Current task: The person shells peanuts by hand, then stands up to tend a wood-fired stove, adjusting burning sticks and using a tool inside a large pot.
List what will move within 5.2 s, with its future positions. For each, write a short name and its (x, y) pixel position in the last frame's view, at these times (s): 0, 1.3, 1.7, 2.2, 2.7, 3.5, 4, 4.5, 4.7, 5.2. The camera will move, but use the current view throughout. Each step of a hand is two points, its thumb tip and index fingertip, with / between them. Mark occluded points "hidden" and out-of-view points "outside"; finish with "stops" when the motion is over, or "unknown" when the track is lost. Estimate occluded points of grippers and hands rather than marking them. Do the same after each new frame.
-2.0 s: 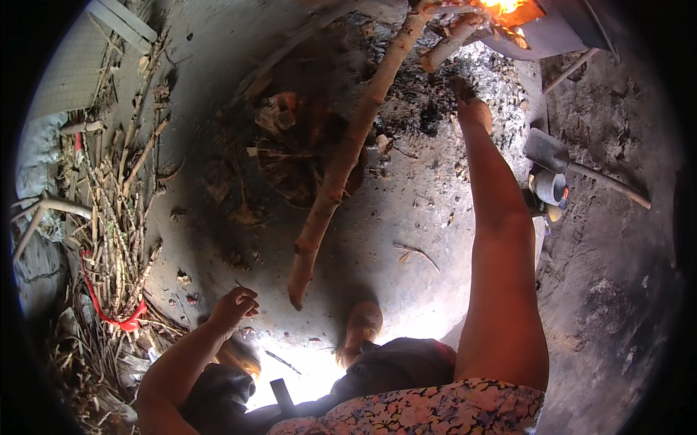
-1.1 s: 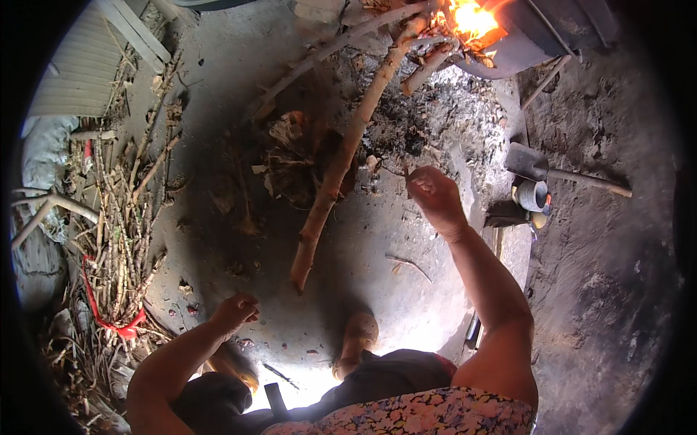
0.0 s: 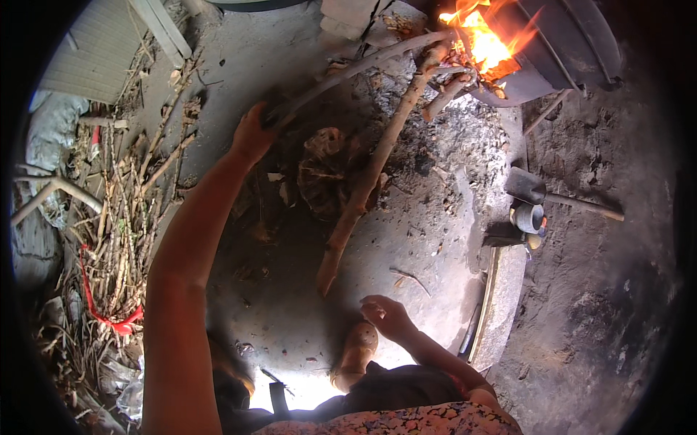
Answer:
thick brown branch: (375, 169) (375, 169) (375, 169) (376, 173) (378, 173) (373, 162) (379, 147) stops
curved gray branch: (354, 69) (390, 84) stops
bundle of sticks with red ribbon: (122, 239) (122, 239) (122, 239) (122, 239) (122, 239) (122, 239) (122, 239) (122, 239) (129, 235) (152, 269)
left hand: (278, 124)/(265, 104) (333, 134)/(319, 119) (312, 134)/(296, 120) (270, 244)/(269, 236) (279, 265)/(280, 258) (274, 263)/(274, 258) (220, 297)/(216, 291) (121, 269)/(111, 251) (125, 246)/(109, 231) (147, 295)/(141, 284)
right hand: (365, 310)/(365, 300) (357, 276)/(357, 265) (353, 280)/(353, 270) (337, 258)/(325, 262) (338, 255)/(325, 256) (345, 232)/(334, 229) (376, 195)/(359, 186) (334, 321)/(333, 312) (339, 317)/(334, 304) (327, 316)/(325, 303)

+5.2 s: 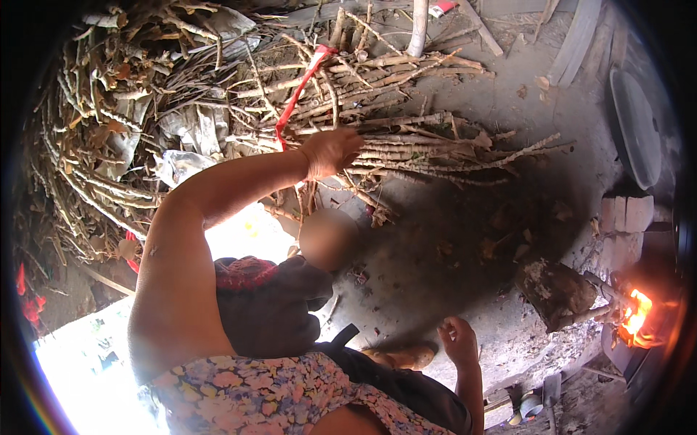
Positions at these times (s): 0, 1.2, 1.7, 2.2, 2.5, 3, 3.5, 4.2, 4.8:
slender knobby stick: (354, 187) (382, 189) (451, 191) (488, 183) (585, 308) (582, 368) (569, 364) (588, 363) (619, 325)
bundle of sticks with red ribbon: (392, 147) (403, 131) stops
left hand: (355, 150)/(364, 138) (390, 211)/(402, 206) (393, 193)/(423, 177) (380, 172)/(411, 154) (363, 174)/(394, 158) (372, 179)/(400, 162) (367, 182)/(393, 166) (364, 187)/(388, 171) (358, 189)/(381, 173)
right hand: (439, 330)/(446, 321) (472, 277)/(472, 266) (456, 301)/(459, 299) (472, 325)/(482, 317) (501, 374)/(512, 369) (532, 390)/(530, 385) (508, 391)/(507, 386) (553, 376)/(545, 373) (623, 323)/(617, 320)

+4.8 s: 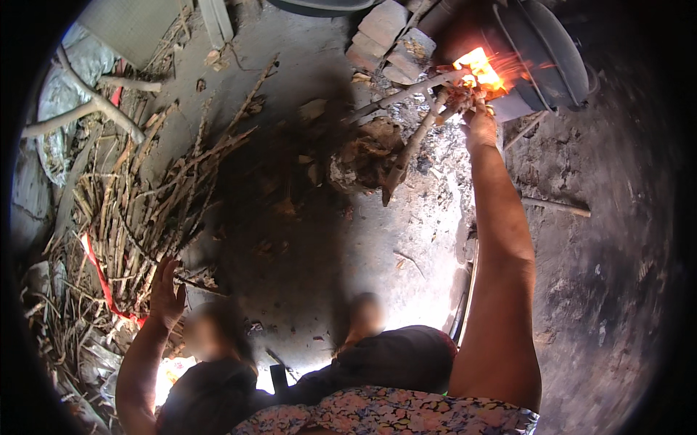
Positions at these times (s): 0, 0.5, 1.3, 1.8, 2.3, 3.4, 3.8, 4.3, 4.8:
long pale bent stick: hidden (134, 171) (128, 187) (144, 179) (94, 223) (444, 166) (496, 188) (490, 178) (460, 148)
left hand: (180, 285)/(175, 260) (166, 243)/(159, 221) (123, 225)/(122, 223) (137, 225)/(132, 220) (88, 182)/(87, 180) (167, 232)/(170, 214) (171, 234)/(178, 217) (182, 248)/(189, 234) (182, 257)/(188, 242)
right hand: (479, 97)/(471, 103) (416, 209)/(417, 197) (342, 234)/(336, 227) (337, 245)/(333, 237) (334, 242)/(327, 238) (440, 281)/(433, 277) (466, 292)/(458, 292) (481, 199)/(472, 201) (480, 157)/(467, 156)

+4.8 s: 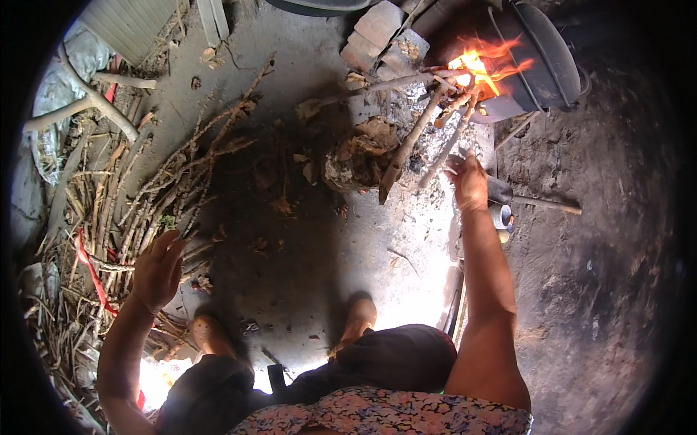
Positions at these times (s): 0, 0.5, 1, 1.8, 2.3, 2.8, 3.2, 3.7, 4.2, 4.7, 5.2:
curved gray branch: (381, 86) (381, 86) (381, 86) (381, 86) (381, 86) (387, 87) (394, 80) (420, 87) (424, 84) hidden hidden
long pale bent stick: (451, 142) (443, 133) (445, 135) (441, 127) (433, 132) (441, 136) stops
bundle of sticks with red ribbon: (150, 207) (150, 207) (150, 207) (150, 207) (150, 207) (150, 207) (150, 207) (150, 207) (150, 207) (150, 207) (119, 224)
left hand: (176, 259)/(181, 243) (180, 253)/(186, 239) (182, 253)/(187, 240) (181, 261)/(188, 246) (180, 264)/(185, 250) (184, 270)/(188, 255) (185, 270)/(190, 255) (189, 274)/(193, 260) (192, 281)/(195, 263) (188, 273)/(193, 254) (148, 224)/(150, 208)
right hand: (471, 151)/(457, 150) (433, 160)/(422, 160) (438, 145)/(433, 142) (447, 127)/(433, 130) (441, 112)/(441, 105) (322, 101)/(316, 97) (330, 92)/(320, 88) (380, 110)/(365, 100) (406, 120)/(396, 106) (403, 131)/(372, 104) (333, 232)/(316, 216)

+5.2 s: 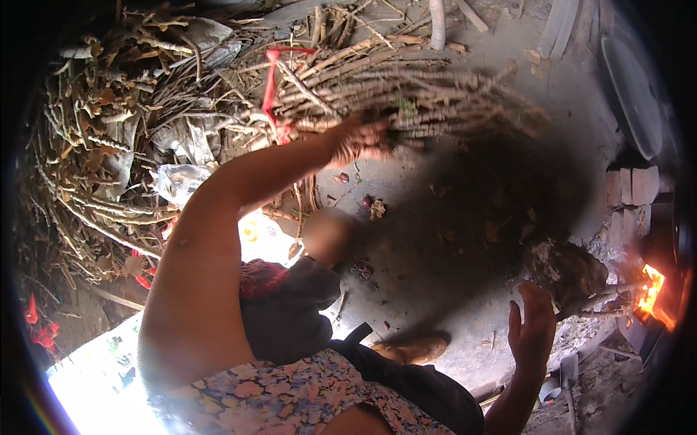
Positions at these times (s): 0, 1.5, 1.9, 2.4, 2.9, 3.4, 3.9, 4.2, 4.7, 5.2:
short pale stick: hidden (272, 199) (279, 186) (311, 131) (533, 200) (617, 338) (640, 303) stops
bundle of sticks with red ribbon: (392, 103) (359, 59) stops
clear plastic bag: (182, 183) (196, 188) (217, 172) stops
left hand: (389, 121)/(394, 109) (235, 221)/(242, 210) (267, 200)/(275, 186) (272, 101)/(289, 87) (383, 168)/(403, 128) (381, 159)/(395, 140) (362, 171)/(374, 158) (365, 211)/(375, 200) (313, 244)/(318, 223) (315, 247)/(318, 224)
right hand: (517, 303)/(524, 284) (470, 306)/(473, 291) (471, 313)/(474, 298) (437, 302)/(454, 276) (498, 330)/(503, 318) (591, 353)/(587, 348) (572, 343)/(581, 337) (448, 340)/(454, 334) (412, 345)/(416, 342) (414, 353)/(416, 346)

